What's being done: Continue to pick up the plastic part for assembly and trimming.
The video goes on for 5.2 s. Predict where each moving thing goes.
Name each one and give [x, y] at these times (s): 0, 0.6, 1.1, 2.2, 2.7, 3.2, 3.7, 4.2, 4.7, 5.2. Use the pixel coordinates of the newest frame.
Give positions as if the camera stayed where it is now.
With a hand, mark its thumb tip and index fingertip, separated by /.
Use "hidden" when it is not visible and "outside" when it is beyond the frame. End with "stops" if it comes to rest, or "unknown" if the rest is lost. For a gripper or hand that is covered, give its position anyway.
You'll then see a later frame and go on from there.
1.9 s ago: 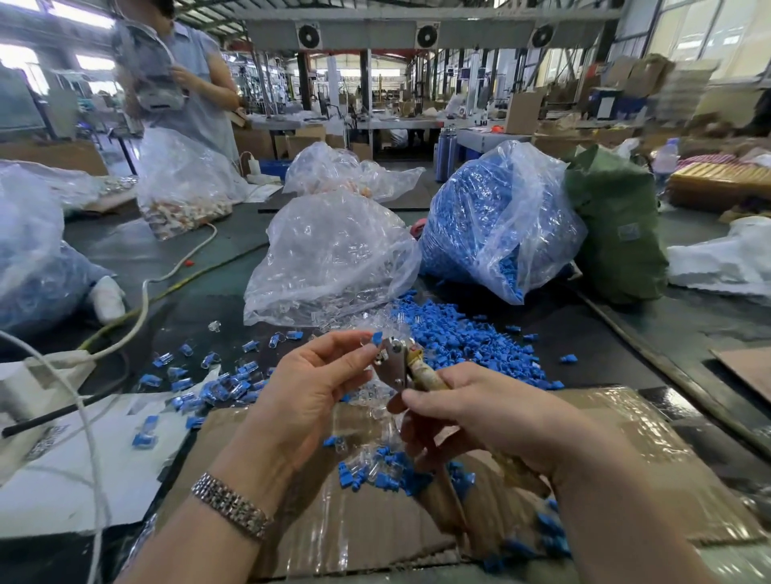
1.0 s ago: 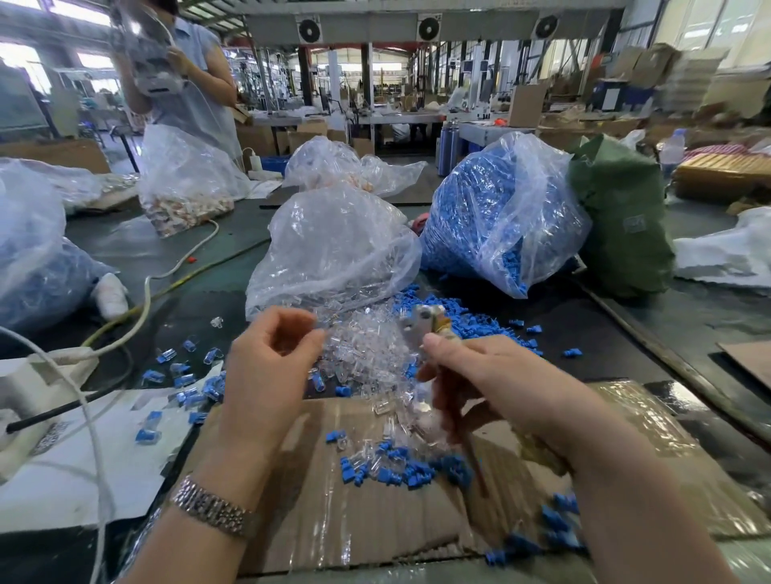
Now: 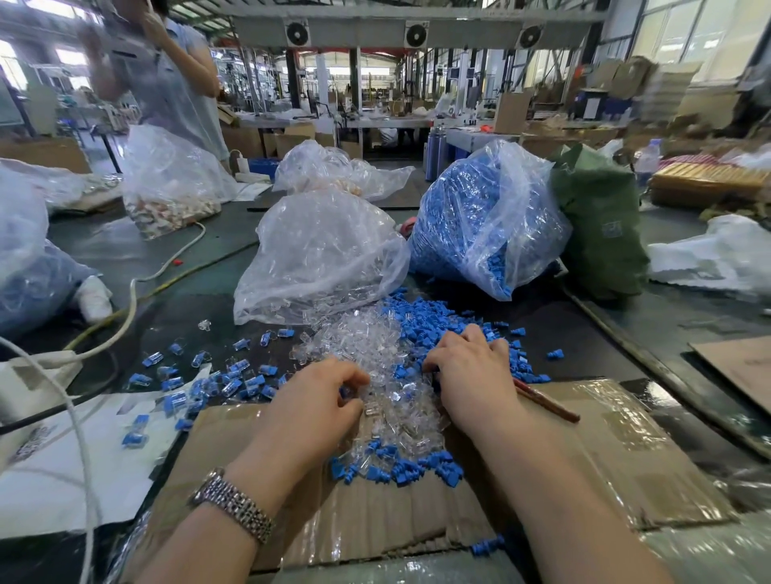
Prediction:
cutting pliers with taped handle: [530, 393] [530, 393] [530, 393] [530, 393] [530, 393] [477, 369] [473, 334] [407, 376] [407, 388] [488, 352]
small blue and clear plastic part: hidden hidden [365, 379] [379, 360] [377, 362] [371, 352] [363, 334] [364, 336] [356, 340] hidden
left hand: [368, 395]/[376, 379] [373, 403]/[375, 397] [367, 387]/[363, 381] [376, 372]/[381, 361] [373, 372]/[383, 360] [362, 364]/[370, 349] [353, 348]/[364, 337] [358, 349]/[367, 333] [352, 349]/[359, 333] [265, 362]/[276, 355]
right hand: [440, 359]/[418, 356] [426, 361]/[426, 363] [436, 352]/[436, 359] [384, 355]/[385, 358] [382, 357]/[385, 361] [449, 389]/[503, 363] [444, 341]/[450, 369] [378, 382]/[382, 409] [370, 369]/[378, 413] [488, 363]/[507, 347]

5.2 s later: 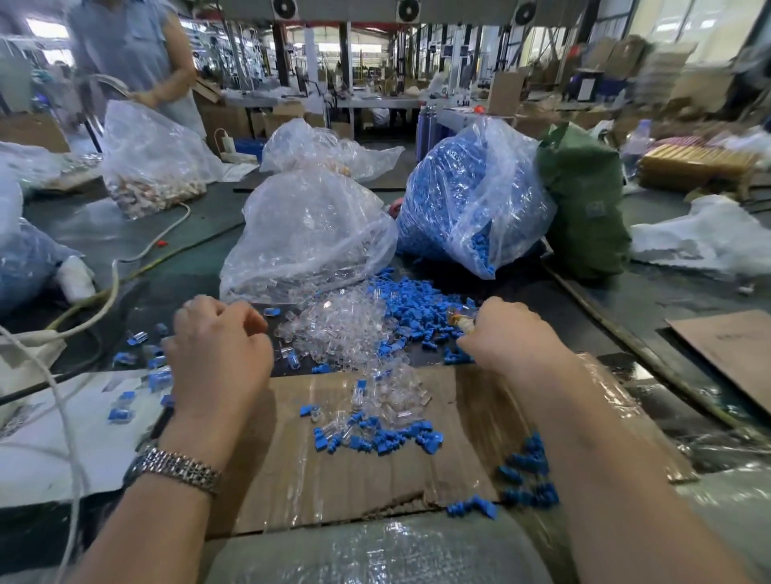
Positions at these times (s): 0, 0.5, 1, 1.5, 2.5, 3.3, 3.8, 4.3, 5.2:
cutting pliers with taped handle: [464, 323] [514, 362] [514, 362] [514, 362] [514, 362] [448, 336] [432, 312] [373, 335] [401, 316]
small blue and clear plastic part: hidden hidden hidden [361, 328] [352, 325] [352, 326] [339, 309] [330, 304] [272, 306]
left hand: [250, 339]/[261, 332] [363, 395]/[363, 378] [354, 360]/[352, 347] [343, 342]/[349, 341] [347, 335]/[356, 324] [348, 337]/[352, 323] [332, 325]/[339, 310] [325, 315]/[331, 300] [278, 314]/[276, 308]
right hand: [470, 339]/[490, 324] [434, 334]/[430, 327] [414, 326]/[415, 332] [369, 326]/[364, 324] [358, 321]/[356, 324] [441, 349]/[484, 339] [434, 334]/[455, 347] [373, 360]/[373, 379] [389, 327]/[409, 347]

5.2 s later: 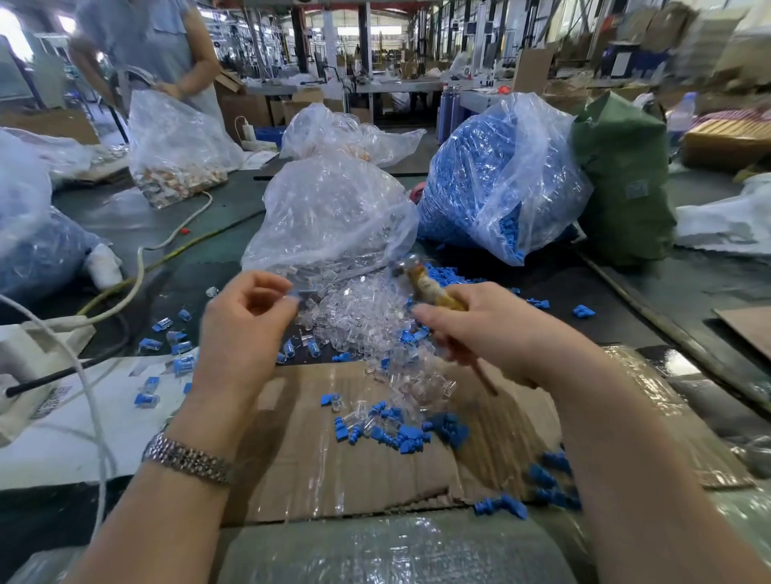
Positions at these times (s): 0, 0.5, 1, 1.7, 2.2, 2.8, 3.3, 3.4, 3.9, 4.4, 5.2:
cutting pliers with taped handle: [440, 301] [477, 328] [568, 367] [568, 367] [568, 367] [568, 367] [568, 367] [568, 367] [568, 367] [504, 348] [426, 326]
small blue and clear plastic part: hidden hidden hidden hidden hidden hidden [381, 333] [381, 332] [380, 323] [379, 321] [354, 289]
left hand: [299, 301]/[297, 294] [346, 344]/[352, 346] [379, 374]/[383, 357] [373, 359]/[375, 339] [380, 359]/[383, 332] [376, 355]/[374, 325] [386, 352]/[379, 327] [389, 352]/[382, 326] [374, 337]/[381, 321] [371, 334]/[378, 318] [347, 307]/[351, 290]
right hand: [414, 315]/[434, 336] [468, 345]/[495, 336] [443, 319]/[420, 319] [461, 329]/[441, 335] [440, 334]/[434, 337] [444, 309]/[431, 311] [391, 333]/[383, 329] [390, 331]/[382, 329] [388, 324]/[384, 320] [432, 309]/[449, 292] [409, 345]/[405, 363]

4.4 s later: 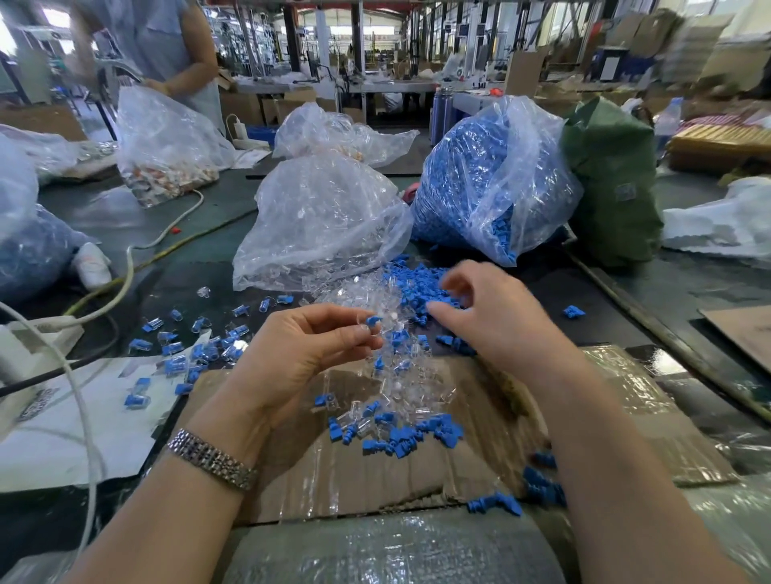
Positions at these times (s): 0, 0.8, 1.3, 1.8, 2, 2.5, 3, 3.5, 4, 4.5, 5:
cutting pliers with taped handle: [495, 348] [419, 327] [400, 329] [420, 310] [469, 304] [465, 322] [478, 345] [490, 368] [503, 391] [492, 372] [482, 353]
small blue and clear plastic part: [372, 321] [347, 289] [359, 300] hidden hidden hidden hidden hidden hidden hidden hidden
left hand: [364, 334]/[371, 319] [341, 307]/[344, 290] [352, 314]/[359, 299] [328, 304]/[325, 292] [258, 323]/[269, 316] [380, 360]/[379, 351] [387, 372]/[383, 366] [389, 379]/[386, 372] [376, 339]/[373, 332] [374, 336]/[368, 325] [373, 329]/[380, 314]
right hand: [424, 309]/[441, 292] [402, 345]/[398, 363] [381, 342]/[387, 373] [400, 316]/[409, 350] [461, 324]/[490, 334] [447, 325]/[467, 308] [456, 337]/[441, 336] [445, 334]/[439, 335] [409, 306]/[411, 310] [384, 322]/[385, 323] [385, 319]/[386, 319]

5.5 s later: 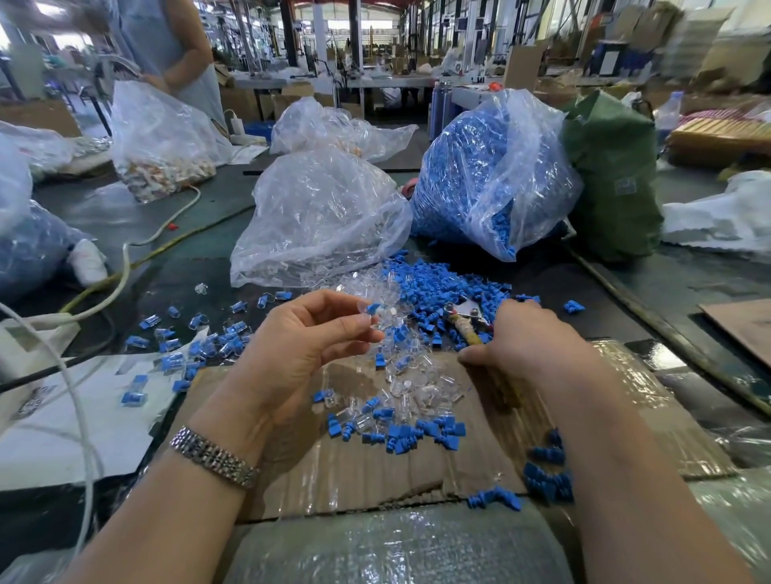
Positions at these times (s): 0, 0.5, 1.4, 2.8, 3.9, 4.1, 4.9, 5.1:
cutting pliers with taped handle: [472, 331] [452, 299] [407, 329] [546, 357] [546, 357] [530, 351] [469, 326] [471, 320]
small blue and clear plastic part: [372, 309] [352, 290] [360, 299] hidden hidden hidden hidden hidden
small blue and clear plastic part: hidden hidden hidden hidden [384, 313] [381, 318] [369, 312] [366, 308]
left hand: [368, 319]/[368, 306] [348, 311]/[353, 295] [357, 312]/[363, 293] [399, 369]/[398, 356] [367, 325]/[383, 316] [369, 327]/[383, 318] [360, 325]/[369, 309] [357, 323]/[365, 308]
right hand: [453, 352]/[504, 342] [430, 315]/[430, 341] [382, 340]/[396, 373] [424, 328]/[413, 327] [395, 311]/[397, 310] [390, 318]/[391, 318] [450, 350]/[499, 339] [468, 331]/[494, 339]

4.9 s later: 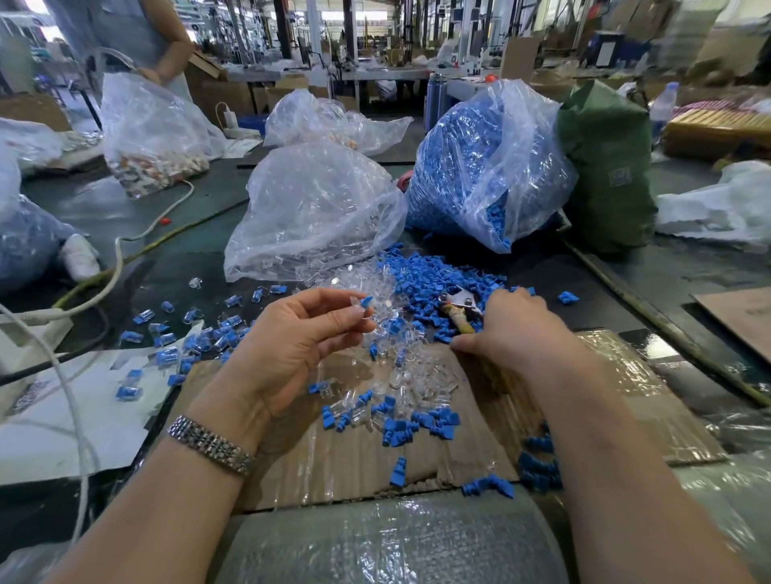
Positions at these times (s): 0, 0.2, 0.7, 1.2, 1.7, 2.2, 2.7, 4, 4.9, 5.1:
cutting pliers with taped handle: [465, 317] [467, 311] [415, 314] [406, 316] [449, 290] [474, 310] [552, 340] stops
small blue and clear plastic part: [365, 303] [362, 300] [356, 282] [364, 289] hidden hidden hidden hidden hidden hidden
left hand: [356, 316]/[365, 301] [352, 315]/[361, 300] [349, 298]/[355, 281] [359, 303]/[368, 289] [316, 298]/[312, 286] [292, 320]/[301, 316] [379, 336]/[383, 325] [375, 329]/[380, 319] [369, 316]/[384, 305] [370, 320]/[381, 308]
right hand: [446, 342]/[495, 330] [464, 323]/[490, 330] [394, 331]/[396, 357] [379, 325]/[395, 364] [425, 278]/[434, 322] [458, 325]/[494, 302] [438, 325]/[440, 326] [403, 305]/[397, 306] [386, 304]/[385, 304] [385, 308]/[383, 305]

